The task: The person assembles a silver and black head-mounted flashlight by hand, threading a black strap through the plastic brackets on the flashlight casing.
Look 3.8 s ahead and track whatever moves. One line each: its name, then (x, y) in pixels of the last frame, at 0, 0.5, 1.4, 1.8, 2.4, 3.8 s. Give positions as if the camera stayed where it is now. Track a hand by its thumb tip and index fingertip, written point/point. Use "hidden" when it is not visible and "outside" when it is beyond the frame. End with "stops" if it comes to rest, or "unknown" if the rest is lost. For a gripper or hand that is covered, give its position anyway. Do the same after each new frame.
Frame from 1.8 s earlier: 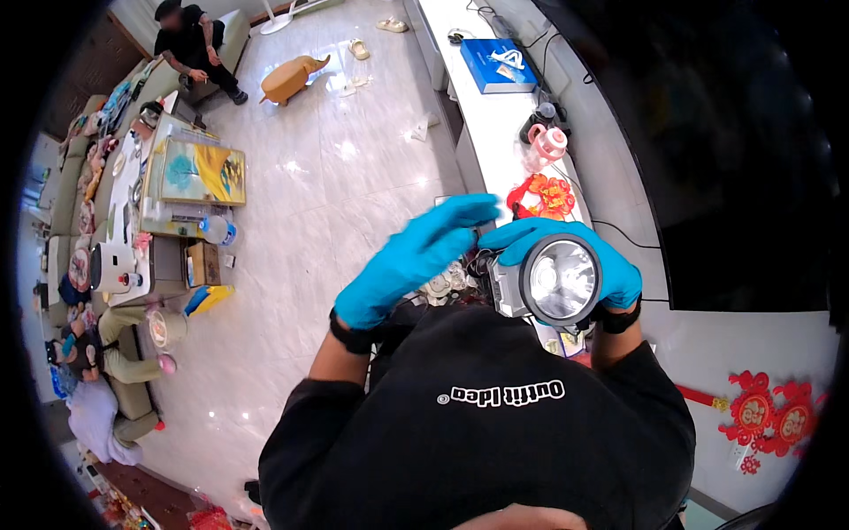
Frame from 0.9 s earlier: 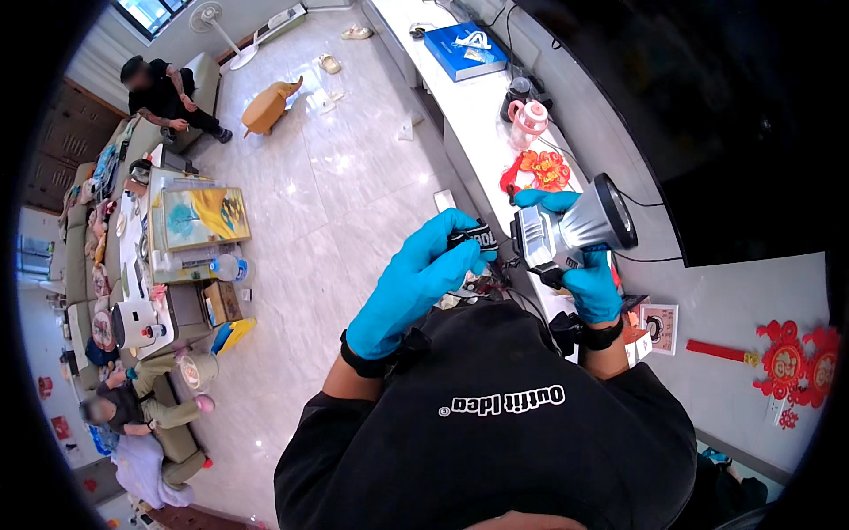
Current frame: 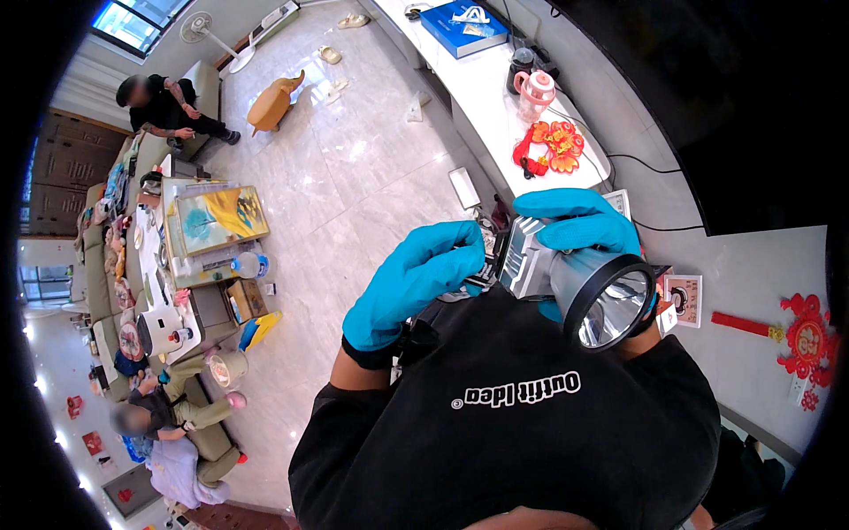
silver and black headlamp with strap: (568, 280) (571, 301) (594, 341) (588, 340) (577, 332) (557, 264)
left hand: (478, 253)/(481, 263) (486, 279)/(480, 289) (474, 334)/(475, 320) (473, 328)/(472, 319) (471, 293)/(486, 283) (482, 251)/(485, 225)
right hand: (544, 305)/(542, 245) (551, 330)/(547, 277) (580, 347)/(560, 336) (562, 348)/(561, 319) (558, 325)/(544, 313) (556, 305)/(532, 228)

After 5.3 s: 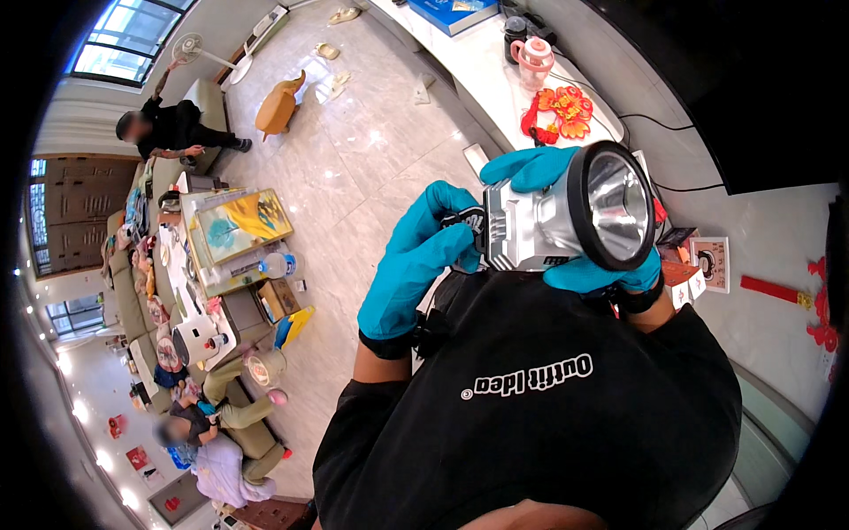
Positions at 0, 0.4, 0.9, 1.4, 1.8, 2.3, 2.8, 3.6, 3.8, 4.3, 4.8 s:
silver and black headlamp with strap: (557, 220) (555, 193) (560, 169) (498, 196) (434, 188) (431, 186) (439, 204) (471, 212) (499, 239) (475, 234) (487, 243)
left hand: (462, 226)/(467, 207) (471, 216)/(473, 199) (476, 227)/(451, 158) (486, 231)/(491, 129) (395, 203)/(378, 146) (429, 206)/(384, 166) (453, 233)/(423, 202) (485, 261)/(436, 201) (478, 291)/(398, 189) (486, 252)/(459, 191) (494, 254)/(475, 189)
right hand: (554, 272)/(535, 198) (555, 239)/(540, 182) (591, 151)/(515, 167) (497, 257)/(494, 162) (523, 165)/(495, 180) (518, 184)/(521, 131) (519, 210)/(515, 176) (486, 243)/(479, 162) (508, 242)/(495, 192) (530, 217)/(534, 166) (516, 205)/(520, 186)

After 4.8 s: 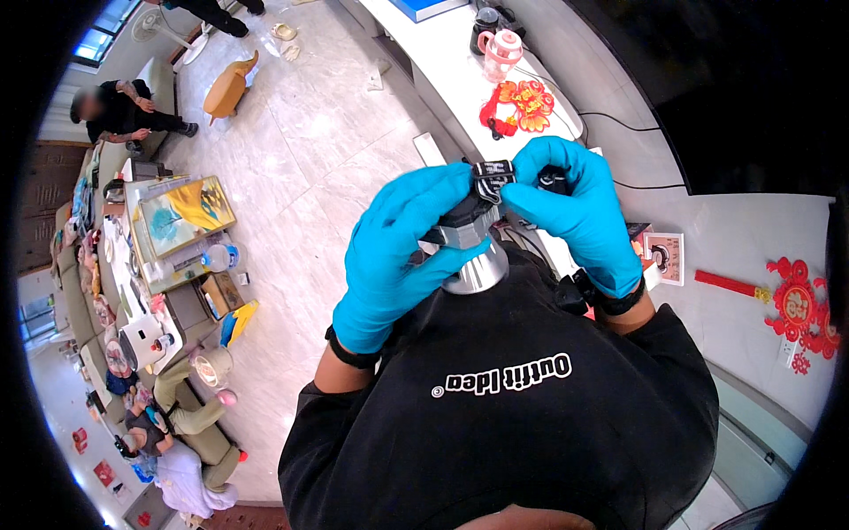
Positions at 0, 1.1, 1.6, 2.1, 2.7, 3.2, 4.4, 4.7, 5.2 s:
silver and black headlamp with strap: (471, 236) (471, 249) (474, 246) (475, 248) (461, 254) (467, 259) (491, 277) stops
left hand: (475, 247)/(462, 177) (481, 257)/(478, 197) (476, 256)/(477, 199) (475, 258)/(482, 211) (466, 251)/(451, 192) (475, 258)/(457, 193) (502, 276)/(497, 215) stops
right hand: (506, 196)/(510, 176) (513, 215)/(496, 194) (514, 219)/(499, 198) (513, 224)/(498, 203) (511, 222)/(504, 178) (512, 224)/(494, 196) (510, 262)/(478, 161) (521, 267)/(500, 171) (521, 232)/(514, 209)

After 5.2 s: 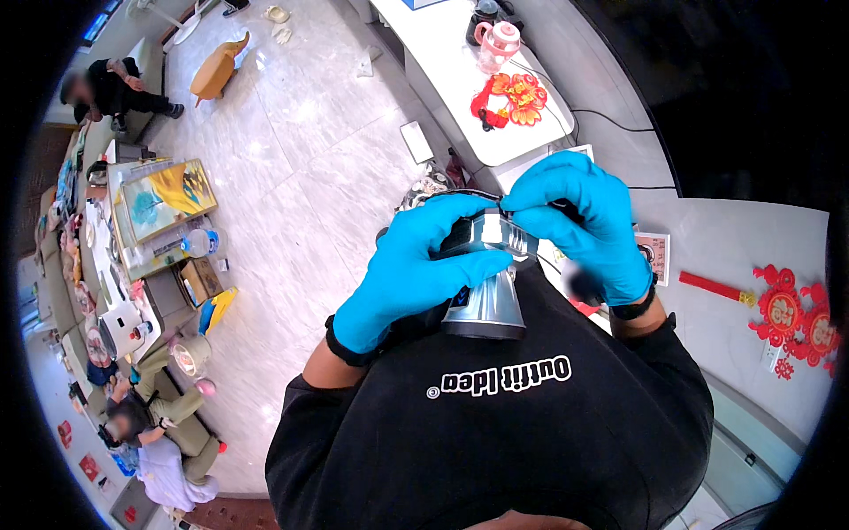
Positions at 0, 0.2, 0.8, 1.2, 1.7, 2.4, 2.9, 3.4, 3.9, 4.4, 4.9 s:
silver and black headlamp with strap: (486, 269) (472, 277) (475, 275) (459, 270) (464, 273) (470, 272) (473, 282) (468, 298) (483, 266) (517, 276) (503, 291)
left hand: (499, 262)/(493, 204) (484, 257)/(480, 206) (504, 267)/(491, 223) (480, 259)/(468, 206) (485, 264)/(479, 209) (489, 263)/(480, 207) (493, 269)/(485, 216) (490, 297)/(495, 232) (481, 252)/(464, 194) (450, 266)/(463, 228) (469, 233)/(491, 187)
right hand: (521, 222)/(515, 198) (528, 200)/(508, 165) (519, 231)/(518, 207) (527, 216)/(526, 193) (525, 227)/(520, 188) (530, 225)/(513, 195) (525, 232)/(510, 214) (531, 249)/(512, 212) (523, 225)/(526, 139) (511, 269)/(473, 233) (496, 292)/(452, 272)

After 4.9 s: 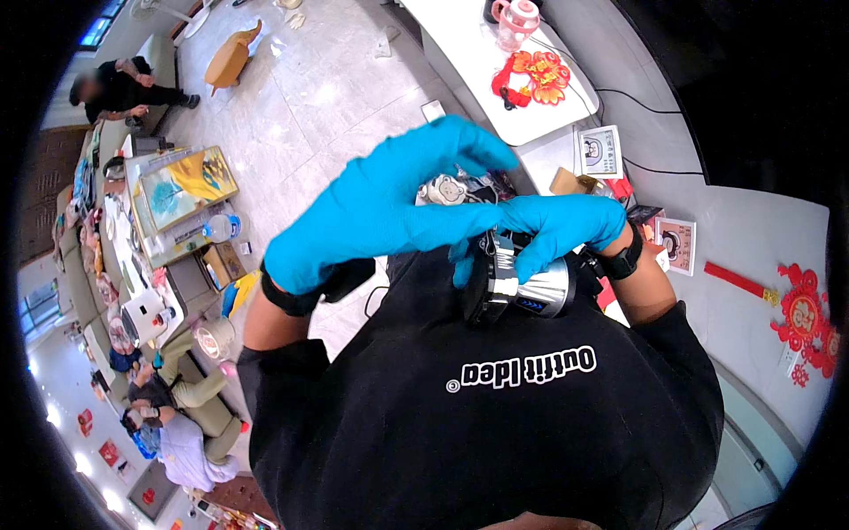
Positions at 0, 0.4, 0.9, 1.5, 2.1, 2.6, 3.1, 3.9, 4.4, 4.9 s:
left hand: (481, 222)/(505, 171) (473, 247)/(489, 225) (464, 249)/(459, 234) (478, 238)/(478, 211) (482, 246)/(480, 233) (477, 237)/(480, 234) (486, 244)/(481, 237) (480, 249)/(477, 241) (475, 246)/(480, 229) (477, 251)/(485, 212)
right hand: (512, 283)/(467, 260) (511, 286)/(467, 256) (505, 260)/(475, 220) (515, 260)/(506, 226) (493, 249)/(503, 237) (487, 244)/(500, 238) (496, 244)/(501, 238) (493, 252)/(501, 240) (491, 252)/(501, 238) (498, 254)/(502, 234)

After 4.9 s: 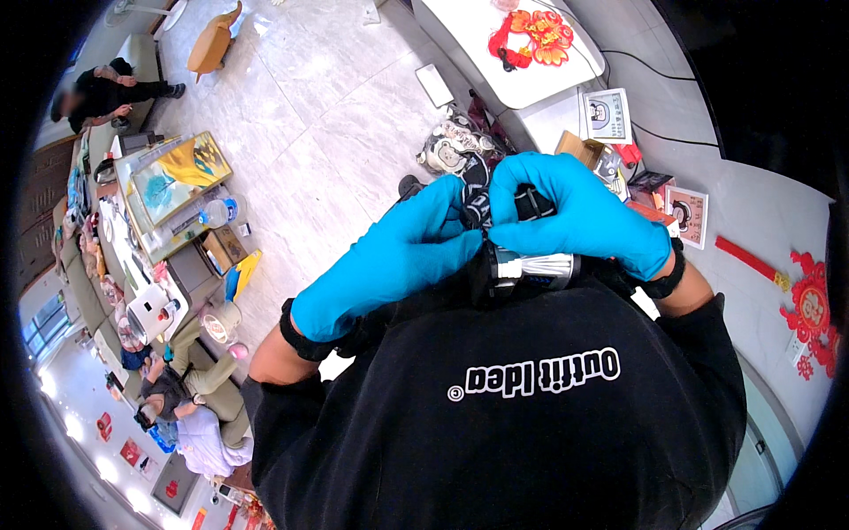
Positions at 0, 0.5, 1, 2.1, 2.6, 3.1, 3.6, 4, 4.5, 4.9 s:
silver and black headlamp with strap: (520, 265) (514, 266) (514, 269) (507, 267) (505, 261) (501, 222) (444, 132) (424, 153) (446, 171) (434, 183)
left hand: (475, 239)/(485, 191) (479, 247)/(489, 212) (477, 240)/(477, 220) (466, 244)/(472, 223) (497, 291)/(481, 197) (495, 256)/(464, 177) (478, 176)/(434, 103) (419, 175)/(387, 130) (435, 211)/(404, 142) (436, 202)/(398, 151)
right hand: (501, 241)/(505, 218) (508, 250)/(513, 236) (507, 243)/(509, 230) (502, 235)/(499, 224) (500, 238)/(495, 225) (519, 157)/(516, 146) (473, 149)/(471, 117) (480, 152)/(475, 96) (482, 198)/(464, 161) (466, 207)/(458, 167)

